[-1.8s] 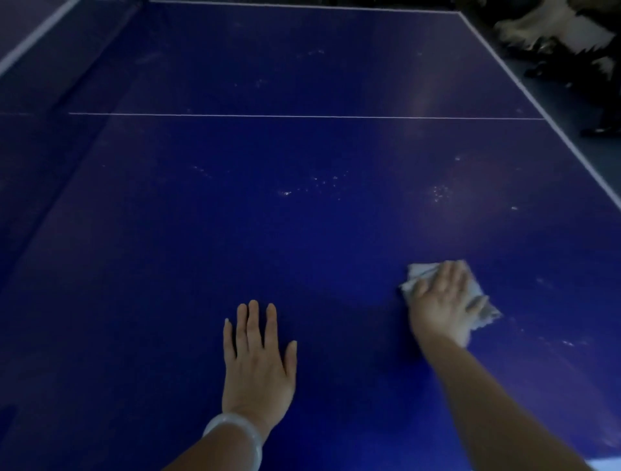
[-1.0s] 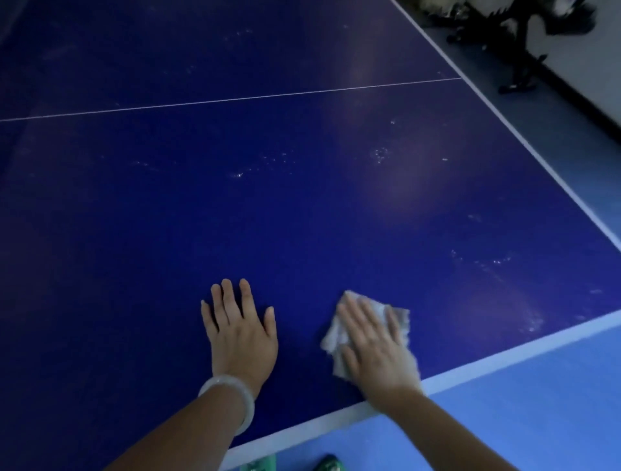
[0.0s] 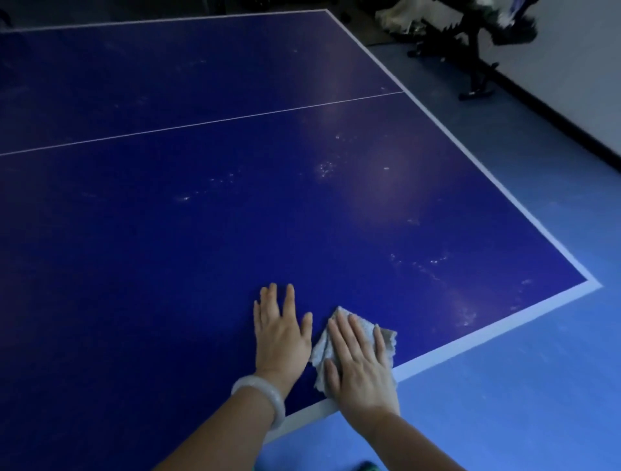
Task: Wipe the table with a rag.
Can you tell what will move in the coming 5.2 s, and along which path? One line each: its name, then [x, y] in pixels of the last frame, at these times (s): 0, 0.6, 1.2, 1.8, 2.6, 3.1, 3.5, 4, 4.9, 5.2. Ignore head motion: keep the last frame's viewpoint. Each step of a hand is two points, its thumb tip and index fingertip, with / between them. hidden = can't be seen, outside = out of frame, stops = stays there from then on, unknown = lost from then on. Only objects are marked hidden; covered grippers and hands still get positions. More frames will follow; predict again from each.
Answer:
light gray rag: [353, 351] [409, 334] [397, 326] [392, 286] [449, 244] [407, 223] [391, 263] [377, 340] [462, 315] [465, 309]
left hand: [307, 309]/[285, 281] [319, 313]/[290, 291] [319, 312]/[289, 291] [318, 310]/[288, 290] [318, 310]/[289, 288] [318, 312]/[289, 293] [318, 311]/[289, 289] [317, 312]/[290, 288] [370, 284]/[350, 257] [397, 268]/[367, 248]
right hand: [330, 361]/[334, 325] [391, 346]/[385, 311] [380, 336]/[363, 305] [376, 292]/[365, 264] [433, 237]/[441, 221] [393, 220]/[393, 198] [374, 259]/[379, 234] [356, 342]/[366, 311] [445, 307]/[454, 290] [449, 310]/[451, 284]

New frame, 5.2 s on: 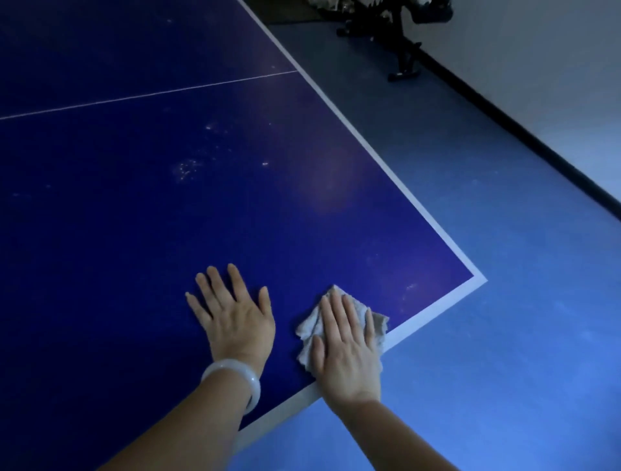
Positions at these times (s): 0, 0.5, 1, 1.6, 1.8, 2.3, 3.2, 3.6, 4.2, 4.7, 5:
light gray rag: [341, 331] [394, 266] [451, 261] [392, 246] [379, 252] [384, 220] [357, 168] [301, 204] [268, 183] [338, 165] [340, 155]
left hand: [261, 291]/[226, 268] [258, 294]/[226, 274] [256, 291]/[226, 276] [261, 292]/[227, 277] [260, 292]/[227, 277] [259, 291]/[227, 280] [262, 226]/[222, 226] stops
right hand: [321, 335]/[328, 301] [376, 262]/[385, 237] [436, 254]/[446, 235] [376, 243]/[381, 219] [362, 240]/[372, 221] [368, 216]/[372, 195] [346, 174]/[338, 152] [287, 217]/[271, 197] [256, 190]/[241, 172] [324, 162]/[323, 143] [328, 152]/[324, 136]

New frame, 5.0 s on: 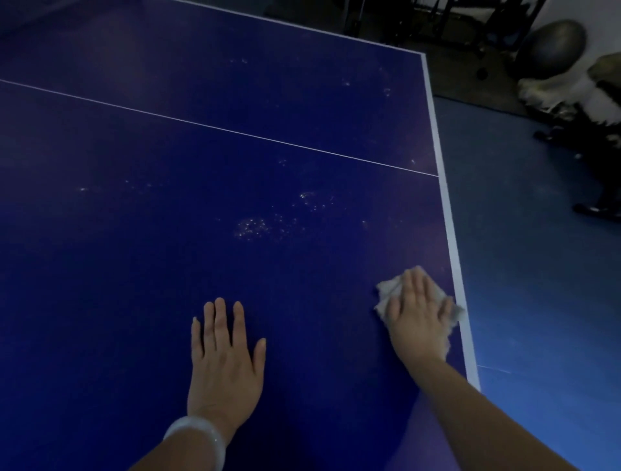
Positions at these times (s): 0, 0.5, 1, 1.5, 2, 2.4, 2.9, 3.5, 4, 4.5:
light gray rag: [417, 307] [440, 334] [430, 256] [416, 218] [342, 214] [377, 242] [370, 284] [346, 274] [364, 239] [271, 166]
left hand: [259, 340]/[232, 312] [303, 299]/[287, 271] [303, 296]/[286, 273] [303, 300]/[285, 275] [304, 296]/[288, 271] [305, 295]/[287, 268] [302, 299]/[286, 276] [202, 261]/[187, 238] [193, 249]/[173, 234] [193, 250]/[174, 235]
right hand: [402, 295]/[412, 271] [424, 320]/[442, 295] [415, 239]/[432, 226] [401, 211]/[407, 194] [328, 212]/[323, 195] [360, 237]/[371, 213] [358, 270]/[377, 251] [330, 259]/[350, 242] [349, 222]/[372, 215] [251, 159]/[260, 162]

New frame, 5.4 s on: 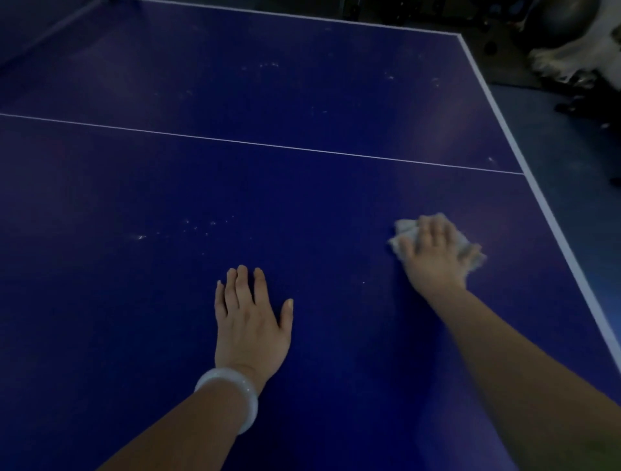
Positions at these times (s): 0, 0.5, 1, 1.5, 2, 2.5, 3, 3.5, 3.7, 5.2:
light gray rag: [435, 248] [451, 285] [399, 312] [385, 325] [407, 301] [385, 395] [383, 438] [331, 377] [256, 361] [283, 249]
left hand: [287, 300]/[254, 274] [286, 301]/[253, 274] [279, 300]/[255, 269] [180, 402]/[155, 358] [182, 397]/[157, 356] [181, 397]/[157, 355] [181, 398]/[156, 356] [178, 403]/[158, 359] [175, 404]/[159, 364] [75, 290]/[66, 263]
right hand: [411, 239]/[426, 218] [424, 272]/[444, 251] [371, 303]/[393, 273] [358, 319]/[376, 286] [380, 289]/[401, 265] [365, 397]/[375, 352] [348, 439]/[372, 390] [301, 366]/[330, 329] [224, 358]/[253, 315] [257, 231]/[288, 217]

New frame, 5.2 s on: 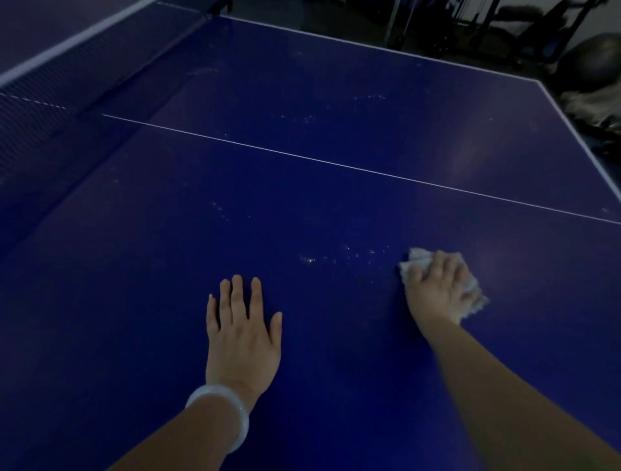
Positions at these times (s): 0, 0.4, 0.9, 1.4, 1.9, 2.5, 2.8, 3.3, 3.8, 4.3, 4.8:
light gray rag: [442, 285] [453, 268] [398, 262] [380, 212] [428, 203] [423, 241] [344, 292] [329, 288] [313, 286] [308, 232] [299, 224]
left hand: [277, 312]/[252, 282] [273, 314]/[249, 283] [275, 315]/[250, 286] [275, 312]/[251, 284] [277, 313]/[253, 288] [275, 310]/[252, 280] [276, 313]/[251, 288] [168, 302]/[165, 273] [102, 267]/[81, 242] stops
right hand: [420, 265]/[441, 253] [433, 253]/[451, 241] [377, 269]/[380, 244] [357, 207]/[371, 193] [406, 190]/[423, 187] [400, 232]/[414, 218] [321, 287]/[344, 263] [303, 282]/[327, 258] [291, 266]/[322, 253] [286, 223]/[310, 209] [276, 224]/[295, 207]

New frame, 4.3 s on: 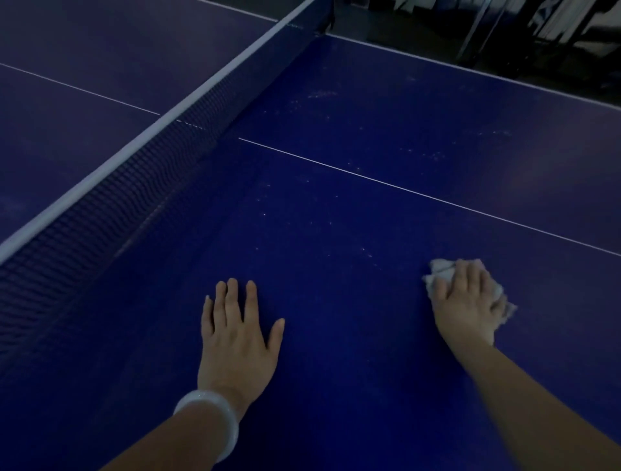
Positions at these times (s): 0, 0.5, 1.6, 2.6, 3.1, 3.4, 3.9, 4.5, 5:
light gray rag: [469, 294] [458, 284] [352, 248] [216, 191] [260, 224] [365, 254] [343, 293] [302, 279] [305, 290]
left hand: [279, 320]/[247, 286] [279, 318]/[247, 283] [223, 270]/[194, 238] [223, 268]/[193, 237] [224, 274]/[196, 246] [226, 274]/[195, 243] [218, 275]/[195, 243] [177, 381]/[148, 346] [171, 381]/[140, 337]
right hand: [446, 282]/[465, 265] [433, 281]/[447, 261] [331, 243]/[348, 222] [194, 194]/[199, 171] [233, 231]/[247, 201] [339, 250]/[357, 228] [315, 284]/[339, 259] [276, 261]/[303, 244] [274, 295]/[288, 265]

